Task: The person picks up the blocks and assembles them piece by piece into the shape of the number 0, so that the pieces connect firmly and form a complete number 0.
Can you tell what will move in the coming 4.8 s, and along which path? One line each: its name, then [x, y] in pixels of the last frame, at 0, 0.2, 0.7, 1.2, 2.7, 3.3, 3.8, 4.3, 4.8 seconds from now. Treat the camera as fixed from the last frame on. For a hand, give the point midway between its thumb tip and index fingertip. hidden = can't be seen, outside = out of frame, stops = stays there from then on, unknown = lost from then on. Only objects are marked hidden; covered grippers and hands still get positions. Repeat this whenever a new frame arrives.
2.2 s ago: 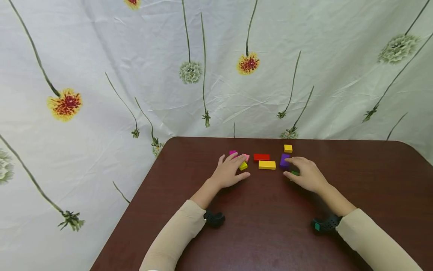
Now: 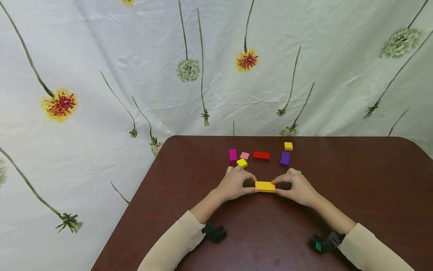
green square block: [298, 172] [298, 172] [298, 172] [298, 172] [281, 182] [278, 184] stops
left hand: [248, 186] [248, 190] [248, 191] [248, 191] [247, 191] [247, 191] [247, 191] [246, 189] [233, 166]
right hand: [264, 187] [264, 190] [265, 192] [290, 171] [274, 184] [271, 185] [261, 188] stops

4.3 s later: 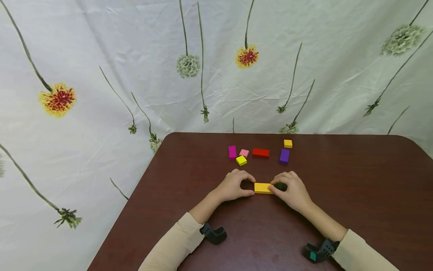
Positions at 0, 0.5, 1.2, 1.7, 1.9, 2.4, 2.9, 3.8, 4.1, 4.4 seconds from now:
bright yellow square block: [242, 160] [242, 161] [242, 160] [247, 167] [249, 173] [249, 180] [248, 180] [249, 183] stops
left hand: [245, 186] [232, 163] [234, 160] [239, 167] [240, 172] [241, 180] [244, 179] [248, 185] stops
right hand: [260, 187] [261, 187] [261, 187] [261, 187] [261, 187] [261, 186] [261, 187] [264, 176] [273, 158] [275, 156]

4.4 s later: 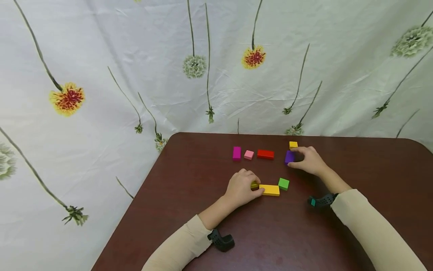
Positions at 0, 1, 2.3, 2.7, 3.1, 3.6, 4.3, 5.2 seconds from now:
purple rectangular block: [290, 157] [286, 163] [282, 170] stops
magenta rectangular block: [237, 154] [237, 154] [237, 154] [237, 154] [237, 154] [237, 154] [238, 155] [251, 167]
left hand: [253, 187] [252, 187] [253, 187] [253, 187] [248, 175] [230, 153] [229, 154] [243, 167]
right hand: [281, 157] [278, 163] [273, 175] [273, 180] stops

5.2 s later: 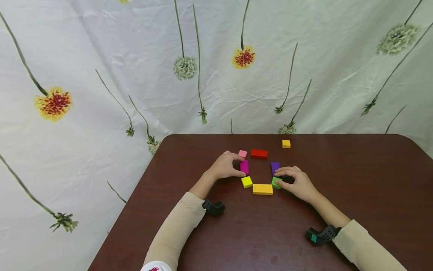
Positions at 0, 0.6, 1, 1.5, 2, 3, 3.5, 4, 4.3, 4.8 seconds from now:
golden yellow square block: [286, 144] [286, 144] [286, 144] [286, 144] [286, 144] [285, 144] [282, 147] [273, 154] [269, 156] [268, 158]
left hand: [236, 167] [236, 168] [237, 168] [239, 176] stops
right hand: [266, 179] [267, 179] [266, 178] [266, 178] [267, 171] [278, 143] [275, 147] [267, 154] [263, 157] [262, 158]

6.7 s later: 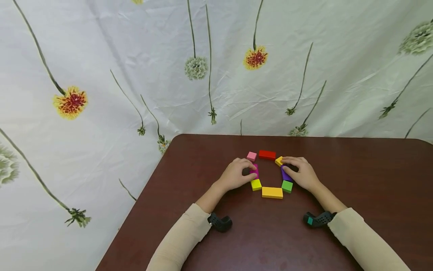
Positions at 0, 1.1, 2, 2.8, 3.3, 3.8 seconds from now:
left hand: [247, 172] [245, 156] [246, 157] [247, 164] stops
right hand: [273, 164] [273, 164] [273, 163] [273, 163] [267, 149] [257, 153]

